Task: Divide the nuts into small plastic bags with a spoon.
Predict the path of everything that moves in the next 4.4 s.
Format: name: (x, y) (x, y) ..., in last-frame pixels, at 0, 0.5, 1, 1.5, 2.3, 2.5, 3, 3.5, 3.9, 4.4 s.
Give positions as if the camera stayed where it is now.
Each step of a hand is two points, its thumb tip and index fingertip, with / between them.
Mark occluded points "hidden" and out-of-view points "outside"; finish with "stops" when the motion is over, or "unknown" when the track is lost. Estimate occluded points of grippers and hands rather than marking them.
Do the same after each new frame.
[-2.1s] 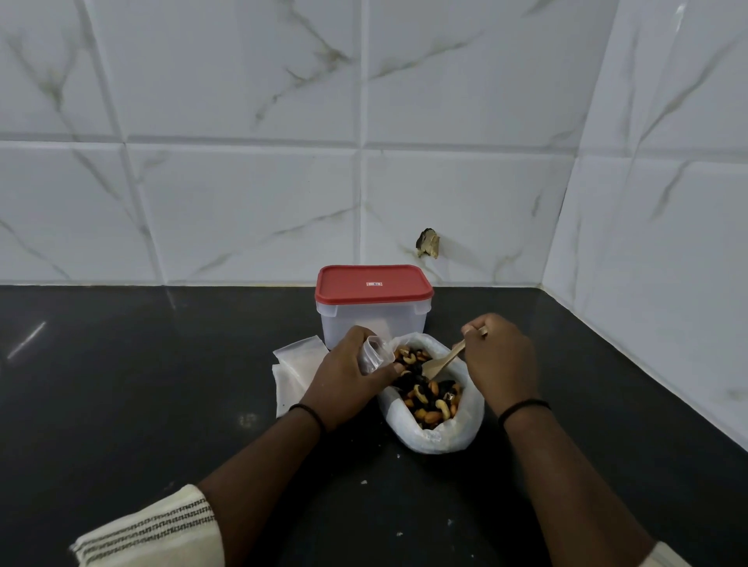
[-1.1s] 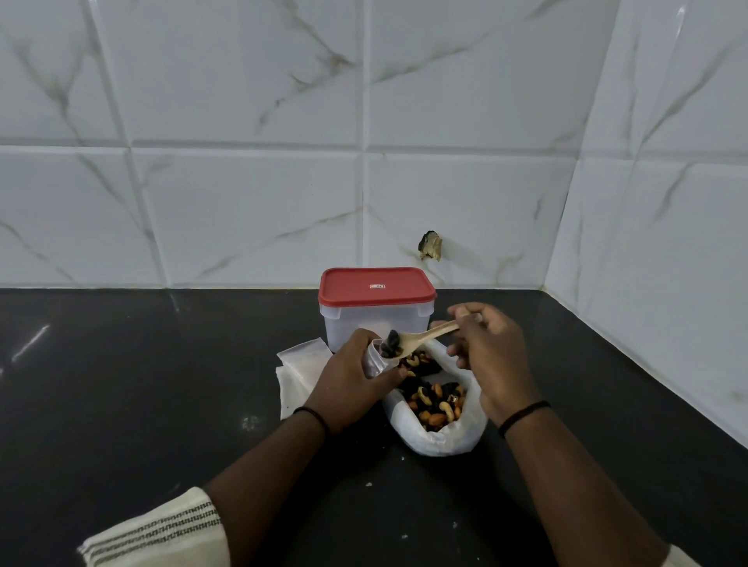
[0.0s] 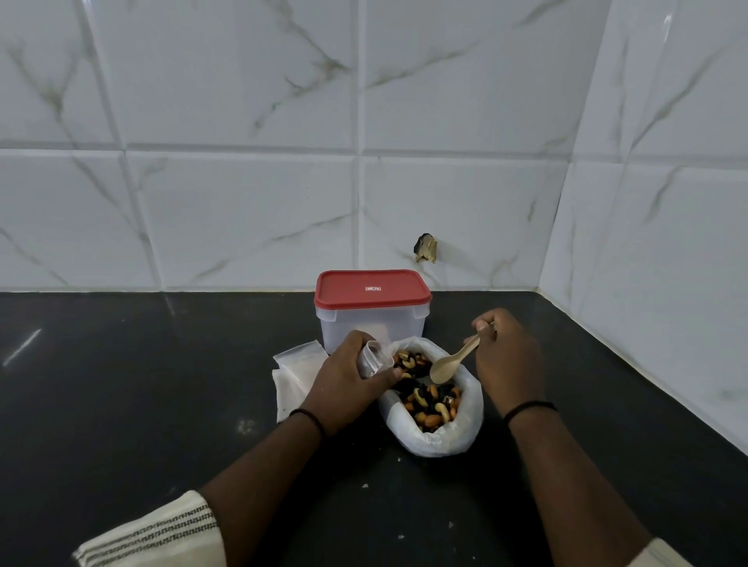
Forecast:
wooden spoon: (460, 354) (450, 368) (459, 364) (435, 335) (426, 329) (442, 335) (438, 358) (435, 364) (437, 366) (442, 341)
right hand: (488, 325)/(474, 328) (481, 339)/(464, 347) (498, 343)/(482, 342) (477, 315)/(462, 316) (462, 305)/(450, 306) (469, 305)/(461, 310) (462, 329)/(454, 336) (454, 340)/(450, 351) (460, 342)/(456, 352) (478, 326)/(471, 330)

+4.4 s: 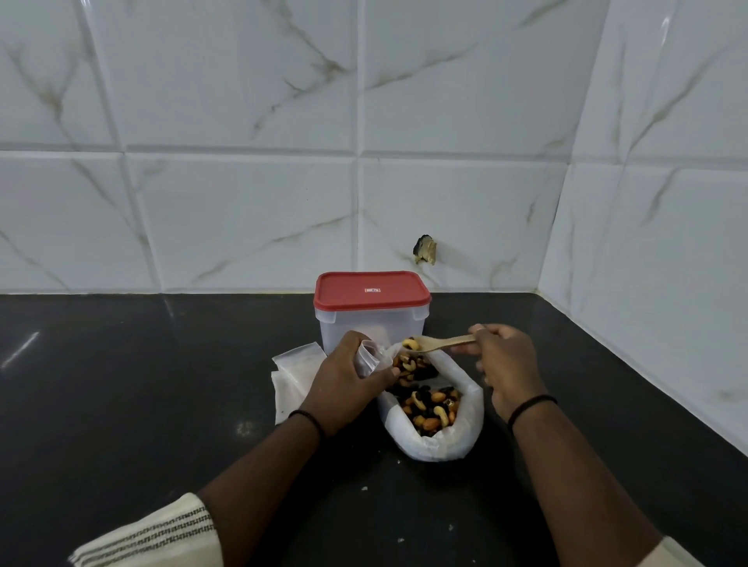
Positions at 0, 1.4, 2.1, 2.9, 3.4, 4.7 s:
wooden spoon: (442, 343) (447, 341) (442, 345) (457, 362) (449, 364) (406, 339)
right hand: (478, 327)/(471, 331) (465, 314)/(458, 319) (461, 321)/(447, 325) (480, 322)/(468, 325) (486, 344)/(473, 343) (429, 338)/(423, 319)

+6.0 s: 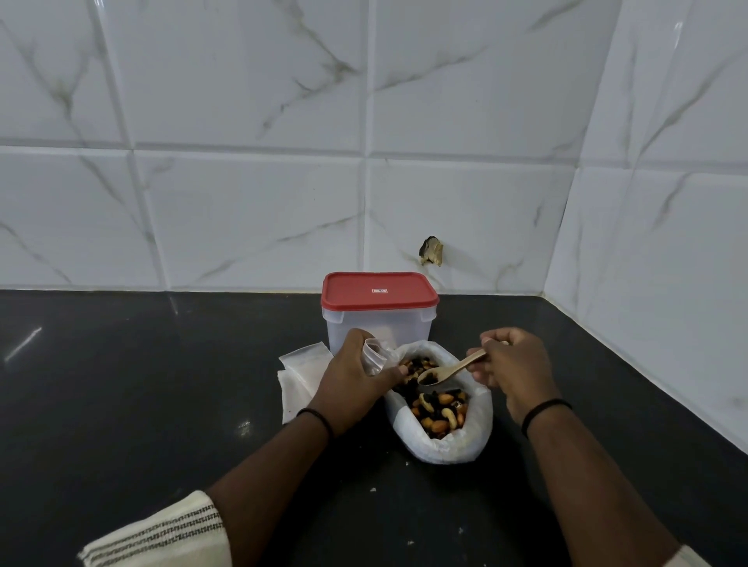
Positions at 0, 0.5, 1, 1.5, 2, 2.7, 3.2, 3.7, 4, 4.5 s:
wooden spoon: (456, 367) (440, 334) (411, 343) (415, 335) (422, 341) (454, 358) (454, 360) (445, 362) (450, 353) (449, 360)
right hand: (489, 340)/(481, 339) (474, 315)/(470, 313) (426, 336)/(411, 325) (451, 330)/(435, 324) (465, 339)/(453, 330) (491, 335)/(477, 340) (487, 335)/(473, 346) (476, 336)/(465, 346) (461, 332)/(468, 335) (460, 328)/(467, 344)

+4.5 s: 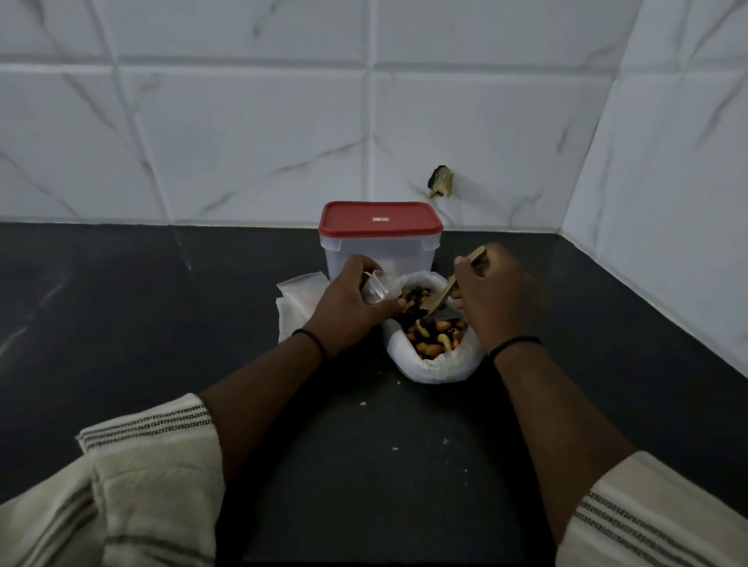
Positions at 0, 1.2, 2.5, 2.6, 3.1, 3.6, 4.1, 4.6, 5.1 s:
wooden spoon: (449, 288) (418, 243) (440, 291) (440, 290) (426, 246) (458, 263) (432, 297) stops
small clear zip bag: (379, 286) (375, 288) (380, 289) (380, 288) (378, 289) (355, 281) (361, 280) (384, 291) (406, 287)
left hand: (400, 300)/(380, 273) (403, 300)/(385, 269) (402, 299)/(384, 266) (403, 299)/(385, 265) (403, 299)/(384, 268) (368, 252)/(374, 256) (338, 224)/(393, 228) (369, 234)/(402, 231) (375, 263)/(378, 264)
right hand: (463, 255)/(469, 271) (445, 241)/(438, 234) (467, 277)/(463, 282) (466, 275)/(463, 280) (460, 240)/(452, 243) (491, 254)/(483, 256) (451, 267)/(457, 277) (413, 258)/(409, 261) (427, 252)/(424, 259)

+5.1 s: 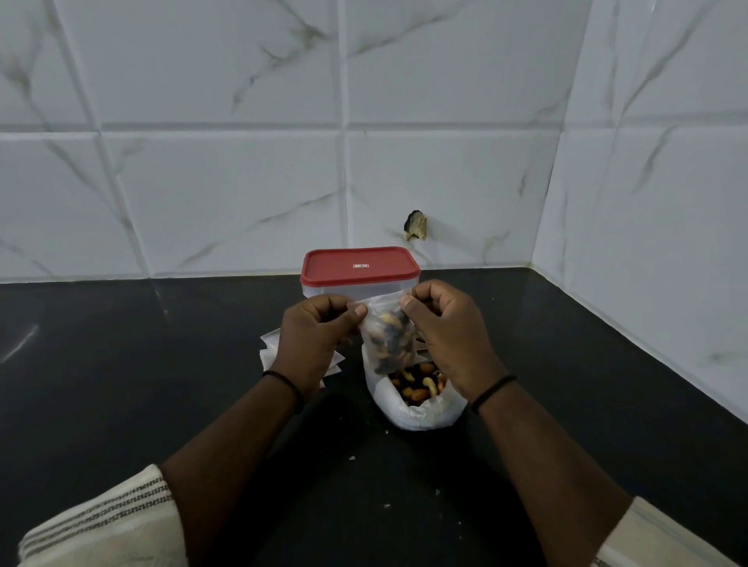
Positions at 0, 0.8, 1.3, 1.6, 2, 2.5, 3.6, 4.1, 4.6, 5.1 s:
small clear zip bag: (388, 333) (383, 339) (375, 344) (375, 342) (366, 334) (366, 331) (314, 473) stops
small clear zip bag: (272, 340) (272, 340) (272, 340) (272, 340) (272, 340) (272, 340) (272, 340) (275, 365) (290, 328) (347, 331)
left hand: (357, 311)/(360, 312) (368, 313)/(372, 310) (367, 318)/(367, 319) (367, 313)/(367, 312) (360, 308)/(358, 307) (357, 300)/(353, 311) (295, 322)/(270, 334) (277, 325)/(275, 326) (310, 280)/(301, 292) (368, 298)/(376, 315)
right hand: (406, 299)/(403, 306) (395, 309)/(396, 317) (383, 313)/(384, 314) (385, 308)/(389, 313) (394, 310)/(397, 312) (395, 304)/(397, 307) (334, 423)/(345, 426) (359, 335)/(363, 352) (374, 312)/(373, 330) (391, 296)/(389, 305)

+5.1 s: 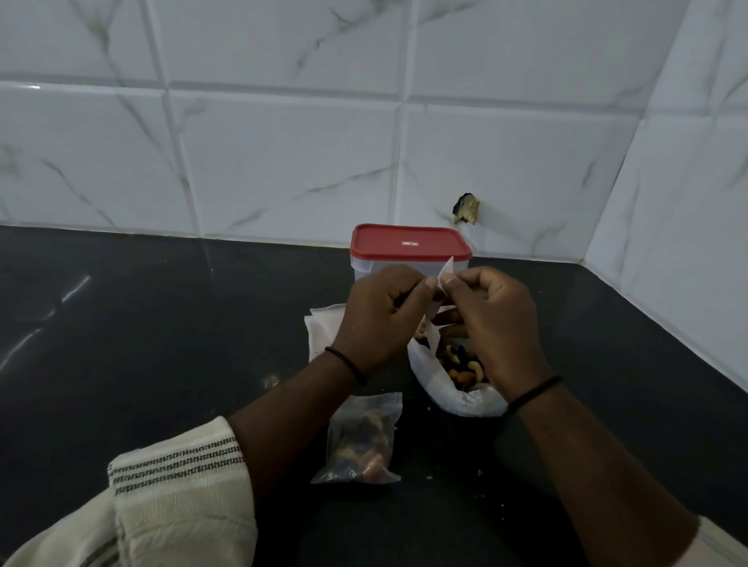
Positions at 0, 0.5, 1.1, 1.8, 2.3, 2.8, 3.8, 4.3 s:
small clear zip bag: (441, 295) (421, 275) (444, 283) (445, 291) (451, 302) (471, 313) (466, 331) (474, 337)
left hand: (428, 274)/(430, 292) (432, 283)/(420, 293) (425, 296)/(414, 312) (428, 296)/(413, 311) (436, 297)/(415, 315) (450, 332)/(455, 282) (446, 351)/(443, 305) (466, 368)/(452, 312)
right hand: (447, 274)/(444, 284) (437, 284)/(433, 277) (431, 296)/(434, 298) (438, 292)/(448, 286) (444, 297)/(456, 298) (467, 292)/(470, 296) (452, 307)/(469, 283) (467, 310)/(473, 279)

